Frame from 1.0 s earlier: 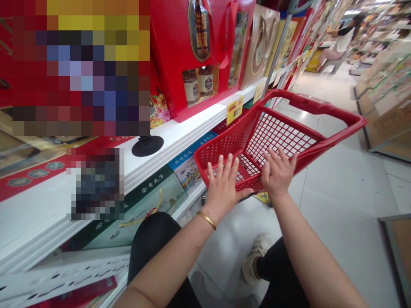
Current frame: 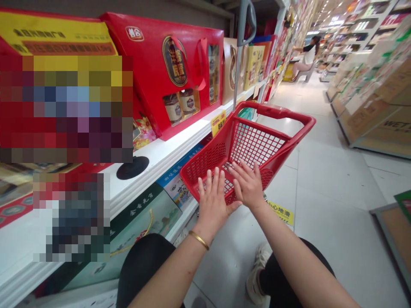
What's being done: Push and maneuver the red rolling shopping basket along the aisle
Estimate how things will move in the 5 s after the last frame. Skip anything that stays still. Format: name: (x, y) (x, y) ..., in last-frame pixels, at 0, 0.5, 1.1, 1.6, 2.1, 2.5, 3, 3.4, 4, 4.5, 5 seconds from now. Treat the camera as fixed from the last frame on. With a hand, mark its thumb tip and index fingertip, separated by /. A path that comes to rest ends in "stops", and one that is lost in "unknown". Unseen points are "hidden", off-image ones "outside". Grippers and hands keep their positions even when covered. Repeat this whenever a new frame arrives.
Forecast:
red rolling shopping basket: (239, 154) (239, 154) (239, 153) (240, 150) (244, 153) (249, 147) (261, 151) (266, 150) (270, 150) stops
right hand: (235, 180)/(229, 168) (238, 179)/(232, 167) (226, 191)/(217, 180) (227, 189)/(220, 177) (242, 190)/(235, 177) (242, 178)/(234, 176) (283, 170)/(270, 172) (286, 178)/(288, 166) (289, 187)/(294, 176) (280, 188)/(282, 173) (285, 188)/(287, 174)

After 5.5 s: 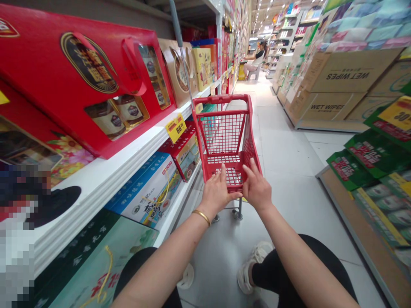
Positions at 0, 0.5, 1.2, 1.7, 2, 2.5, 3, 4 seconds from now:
left hand: (244, 193)/(224, 165) (244, 192)/(224, 165) (225, 168)/(221, 154) (241, 177)/(234, 164) (245, 181)/(236, 166) (241, 187)/(224, 167) (239, 189)/(223, 168) (241, 193)/(225, 168)
right hand: (246, 180)/(244, 166) (234, 180)/(231, 169) (230, 183)/(233, 185) (243, 179)/(238, 175) (254, 174)/(248, 168) (249, 174)/(244, 166) (252, 175)/(249, 164) (252, 172)/(249, 165)

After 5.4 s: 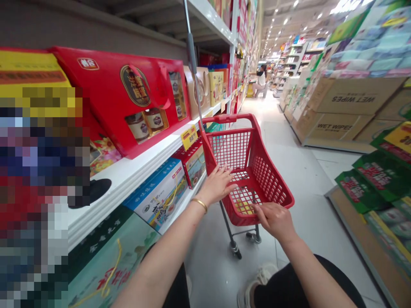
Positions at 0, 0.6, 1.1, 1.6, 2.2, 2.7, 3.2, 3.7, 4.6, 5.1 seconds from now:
red rolling shopping basket: (243, 171) (253, 176) (264, 181) (265, 193) (260, 186) (252, 180) (257, 194) (259, 196) (267, 206) (267, 207)
left hand: (240, 187)/(237, 178) (281, 199)/(258, 196) (276, 192)/(272, 172) (216, 179)/(202, 164) (227, 199)/(214, 164) (236, 209)/(226, 167) (248, 246)/(234, 186) (230, 218)/(217, 179) (226, 229)/(251, 209) (206, 194)/(173, 154)
right hand: (257, 206)/(256, 208) (301, 210)/(291, 203) (315, 204)/(308, 205) (289, 196)/(280, 189) (244, 179)/(239, 172) (239, 176)/(236, 169) (237, 204)/(229, 186) (229, 217)/(227, 191) (212, 225)/(204, 212) (209, 223)/(204, 211)

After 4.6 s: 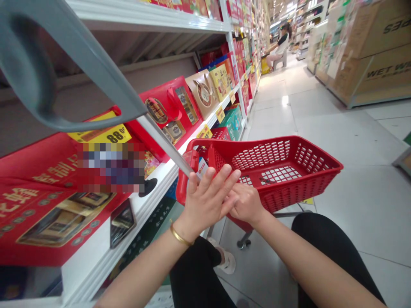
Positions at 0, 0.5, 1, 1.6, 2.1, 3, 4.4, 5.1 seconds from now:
red rolling shopping basket: (263, 175) (263, 176) (258, 173) (252, 177) (252, 178) (251, 178) (254, 179) (250, 181)
left hand: (231, 197)/(237, 176) (213, 175)/(181, 150) (221, 183)/(207, 158) (227, 197)/(210, 165) (226, 204)/(211, 168) (227, 201)/(209, 167) stops
right hand: (223, 197)/(217, 189) (221, 195)/(216, 188) (221, 182)/(217, 176) (231, 183)/(226, 177) (241, 185)/(234, 178) (240, 186)/(234, 174) (239, 194)/(229, 182) (270, 180)/(261, 171)

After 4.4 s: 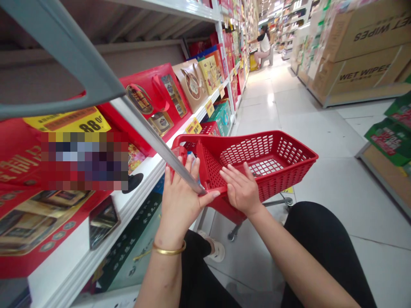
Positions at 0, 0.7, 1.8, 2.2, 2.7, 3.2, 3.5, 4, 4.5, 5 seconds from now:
left hand: (219, 190)/(199, 158) (220, 191)/(200, 159) (219, 188)/(202, 157) (218, 191)/(201, 159) (220, 192)/(202, 158) (205, 184)/(168, 153) (278, 185)/(261, 154) (268, 184)/(256, 161) (274, 186)/(257, 160) (273, 188)/(259, 160)
right hand: (229, 184)/(219, 173) (258, 170)/(250, 162) (264, 169)/(256, 159) (262, 173)/(254, 163) (258, 171)/(250, 164) (272, 162)/(266, 164) (270, 165)/(263, 167) (266, 170)/(259, 161) (270, 166)/(265, 155) (282, 159)/(275, 153)

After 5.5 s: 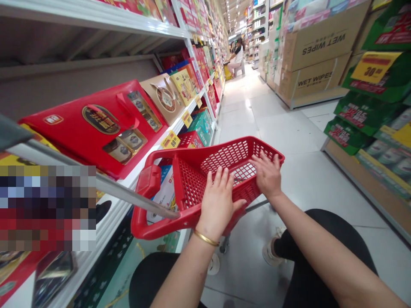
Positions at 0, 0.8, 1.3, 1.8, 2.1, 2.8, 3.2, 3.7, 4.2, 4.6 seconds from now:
red rolling shopping basket: (211, 181) (210, 182) (210, 181) (210, 181) (209, 183) (208, 183) (210, 183) (227, 176) (227, 174) (214, 178)
left hand: (246, 198)/(234, 173) (245, 198)/(230, 173) (246, 198)/(230, 173) (248, 199)/(232, 173) (247, 199)/(231, 175) (246, 201)/(232, 177) (248, 203)/(239, 174) (249, 202)/(231, 176) (212, 238)/(202, 210) (155, 210)/(148, 187)
right hand: (257, 168)/(248, 164) (258, 169)/(252, 161) (260, 168)/(255, 161) (258, 168)/(255, 155) (250, 177)/(246, 165) (250, 176)/(243, 170) (248, 177)/(241, 172) (243, 180)/(236, 174) (241, 171)/(233, 165) (226, 175)/(224, 170)

